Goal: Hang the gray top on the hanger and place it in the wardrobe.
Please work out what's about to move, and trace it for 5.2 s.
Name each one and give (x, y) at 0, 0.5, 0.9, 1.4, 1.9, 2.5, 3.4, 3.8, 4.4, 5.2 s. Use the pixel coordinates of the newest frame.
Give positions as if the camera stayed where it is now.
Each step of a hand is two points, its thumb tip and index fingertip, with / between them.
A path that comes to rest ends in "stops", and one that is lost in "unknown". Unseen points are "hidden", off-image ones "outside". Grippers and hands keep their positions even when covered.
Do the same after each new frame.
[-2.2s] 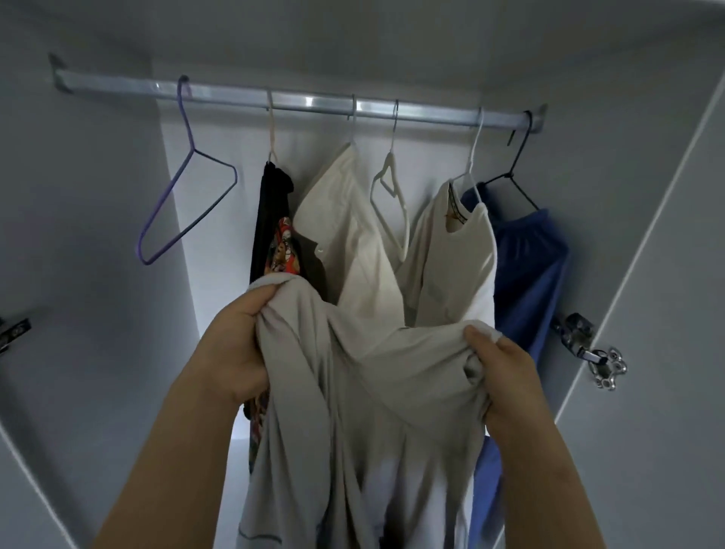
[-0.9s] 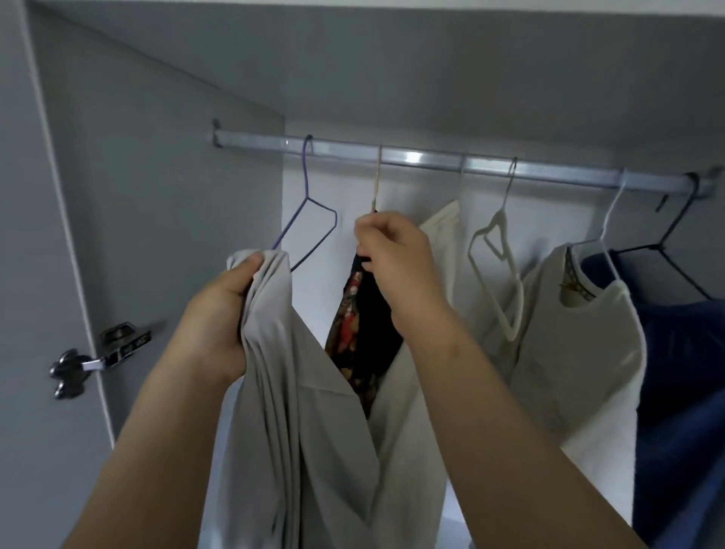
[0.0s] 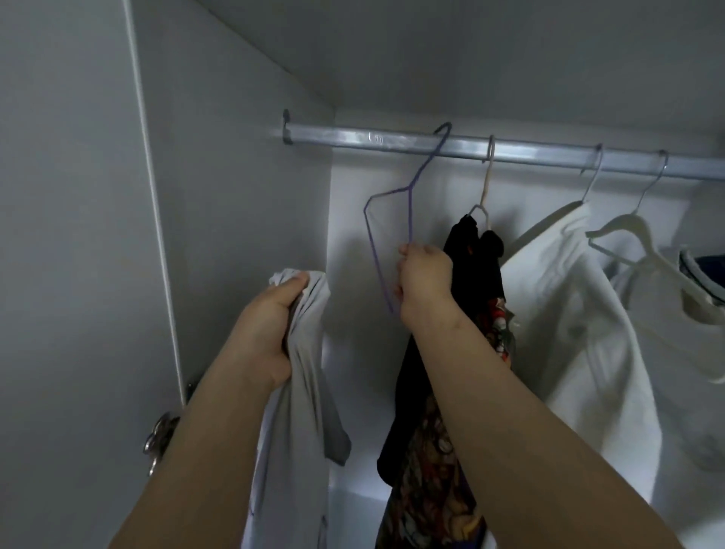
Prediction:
gray top: (297, 419) (389, 522) outside outside outside outside outside outside outside outside
purple hanger: (393, 221) (465, 302) (453, 459) outside outside outside outside outside outside outside
left hand: (311, 274)/(330, 281) (372, 328)/(393, 342) (401, 387)/(414, 387) (513, 467)/(525, 492) (404, 397)/(404, 399) (429, 396)/(437, 400) (417, 360)/(418, 353) (415, 369)/(429, 375) (600, 547)/(624, 540) (548, 482)/(564, 474)
right hand: (409, 254)/(398, 252) (458, 365)/(461, 378) outside (546, 494)/(545, 523) (626, 518)/outside (553, 533)/outside (621, 541)/outside (628, 535)/outside (562, 502)/(553, 511) (621, 498)/(660, 489)

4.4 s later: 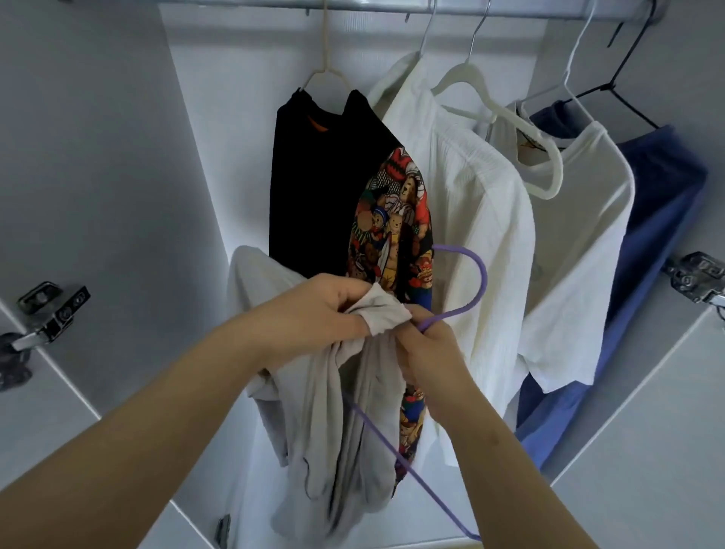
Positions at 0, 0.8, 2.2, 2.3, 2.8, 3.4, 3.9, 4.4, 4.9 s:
gray top: (328, 402) (326, 420) (262, 389) (265, 387) (269, 381) (316, 403) (322, 399) (341, 372) (334, 348)
purple hanger: (397, 374) (379, 320) (233, 285) (245, 290) (313, 298) (278, 264) (330, 274) (337, 265) (335, 227)
left hand: (392, 324)/(407, 313) (370, 297)/(375, 285) (219, 238)/(209, 239) (231, 249)/(219, 245) (303, 271)/(279, 274) (270, 264)/(264, 273) (272, 243)/(261, 214) (302, 248)/(313, 253) (296, 205)/(298, 227)
right hand: (390, 312)/(378, 317) (423, 294)/(441, 277) (392, 319)/(393, 306) (398, 303)/(400, 300) (384, 218)/(377, 238) (365, 281)/(381, 317) (358, 275)/(347, 294) (365, 263)/(354, 275) (362, 246)/(352, 238)

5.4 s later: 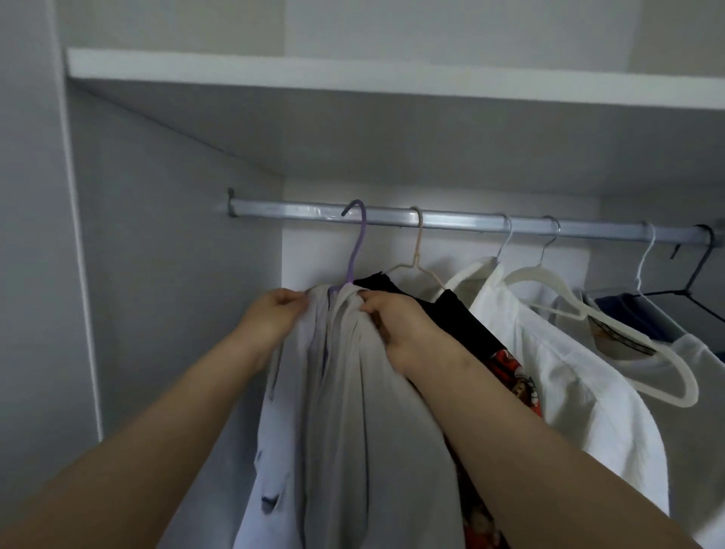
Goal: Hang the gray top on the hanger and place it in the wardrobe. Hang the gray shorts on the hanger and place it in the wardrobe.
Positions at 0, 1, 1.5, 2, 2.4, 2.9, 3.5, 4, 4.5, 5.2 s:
gray top: (346, 430) (264, 358) (278, 335) hidden hidden hidden hidden hidden hidden hidden
purple hanger: (349, 277) (287, 241) (287, 243) hidden hidden hidden hidden hidden hidden hidden
left hand: (308, 295)/(312, 300) (262, 276)/(267, 270) (413, 252)/(419, 246) outside unknown
right hand: (364, 317)/(341, 302) (290, 279)/(282, 281) (425, 278)/(418, 274) outside unknown

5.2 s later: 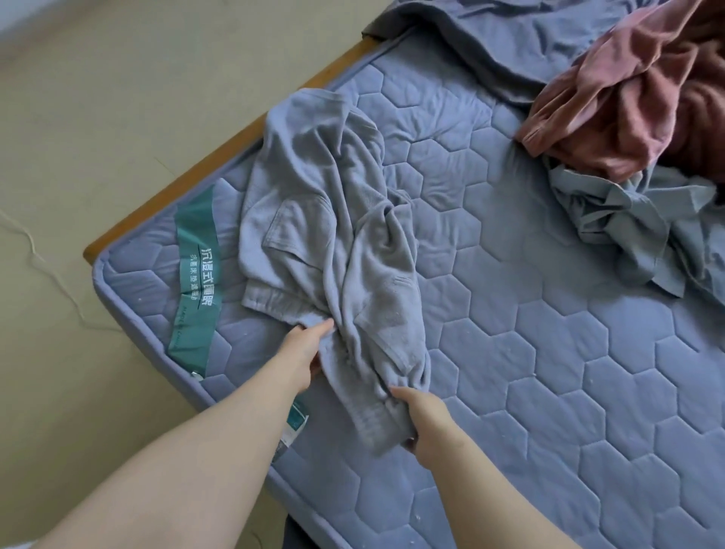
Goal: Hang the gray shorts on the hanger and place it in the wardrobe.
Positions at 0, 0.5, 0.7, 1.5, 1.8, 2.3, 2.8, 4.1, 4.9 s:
gray shorts: (338, 260) (382, 287) (423, 357) outside hidden hidden hidden hidden hidden
left hand: (334, 322)/(327, 326) (335, 295)/(335, 304) (341, 374)/(348, 395) unknown
right hand: (386, 392)/(391, 394) (460, 389)/(458, 385) (558, 474)/(543, 461) unknown

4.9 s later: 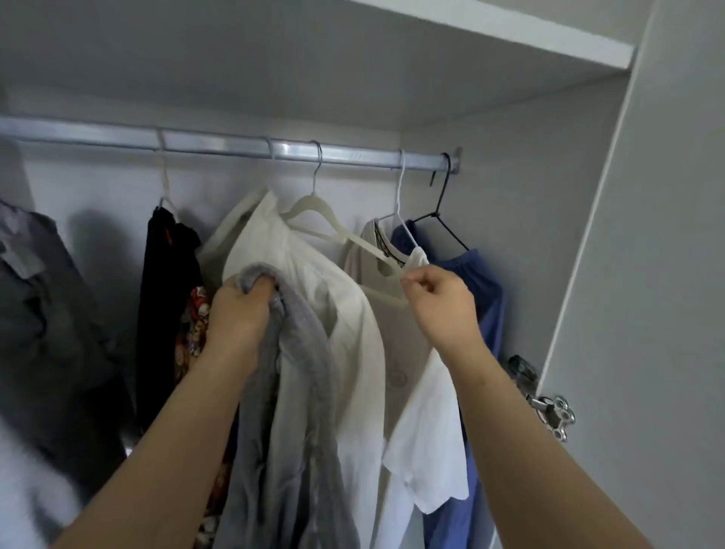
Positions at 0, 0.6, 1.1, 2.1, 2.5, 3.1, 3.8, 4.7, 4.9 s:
gray shorts: (283, 419) (280, 373) (262, 442) outside outside outside outside outside outside
cream hanger with metal hook: (328, 229) (322, 222) (329, 230) (514, 539) outside outside outside outside outside
left hand: (265, 273)/(271, 281) (239, 247)/(249, 253) (235, 294)/(246, 303) (439, 531)/(454, 531) outside outside outside (295, 442)/(298, 443) (360, 457)/(361, 456)
right hand: (406, 278)/(395, 277) (356, 249)/(351, 260) (374, 276)/(367, 280) outside outside outside outside outside outside

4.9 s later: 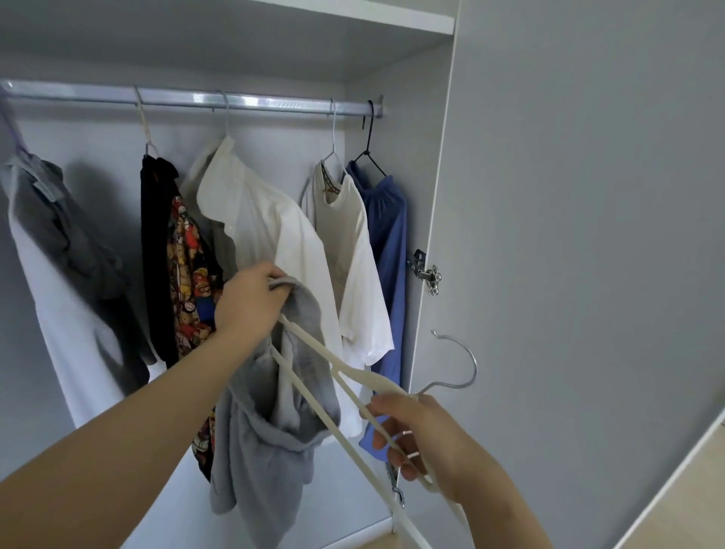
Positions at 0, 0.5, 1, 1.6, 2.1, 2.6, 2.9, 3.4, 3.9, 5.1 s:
gray shorts: (272, 413) (315, 445) (342, 417) (255, 418) (237, 395) (236, 399) (264, 407) (278, 423) (286, 442) (457, 336)
cream hanger with metal hook: (362, 408) (372, 401) (401, 360) (386, 267) (287, 234) (243, 268) (262, 294) (276, 304) (270, 321) (454, 186)
left hand: (283, 274)/(286, 277) (332, 317)/(339, 315) (360, 313)/(345, 311) (303, 227)/(294, 225) (182, 197)/(174, 197) (154, 236)/(131, 256) (195, 258)/(166, 283) (176, 244)/(168, 261) (223, 287)/(230, 312) (302, 217)/(311, 211)
right hand: (367, 402)/(363, 423) (370, 382)/(372, 407) (399, 340)/(407, 364) (265, 372)/(276, 364) (376, 409)/(370, 403) (418, 327)/(405, 326) (389, 293)/(381, 288) (334, 330)/(347, 331) (333, 331)/(364, 340) (514, 223)/(524, 238)

